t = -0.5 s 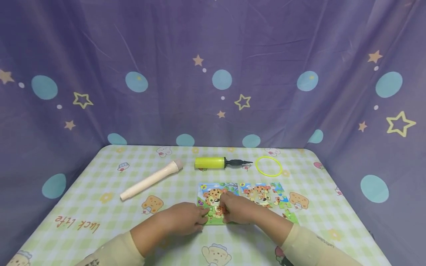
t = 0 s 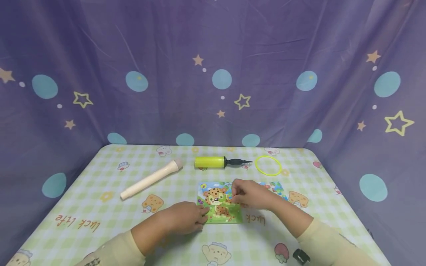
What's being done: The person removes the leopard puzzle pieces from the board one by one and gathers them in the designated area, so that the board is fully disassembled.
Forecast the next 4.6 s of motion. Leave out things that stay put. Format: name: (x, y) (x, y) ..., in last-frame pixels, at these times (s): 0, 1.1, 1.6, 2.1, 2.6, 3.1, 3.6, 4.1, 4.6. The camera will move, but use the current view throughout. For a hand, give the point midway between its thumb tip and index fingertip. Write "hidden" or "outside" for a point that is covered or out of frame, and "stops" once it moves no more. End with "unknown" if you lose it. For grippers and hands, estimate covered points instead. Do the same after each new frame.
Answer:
orange and green puzzle piece: (234, 199) (267, 214) (268, 216) (268, 216) (268, 216) (268, 216) (268, 216) hidden hidden
green corner puzzle piece: (208, 216) (208, 216) (208, 216) (204, 212) (203, 212) (219, 205) (249, 216) stops
left hand: (201, 225) (202, 226) (204, 210) (200, 205) (198, 211) stops
right hand: (228, 200) (265, 212) (236, 199) (204, 210) (202, 212) (216, 197) (244, 207) (242, 212) (240, 214)

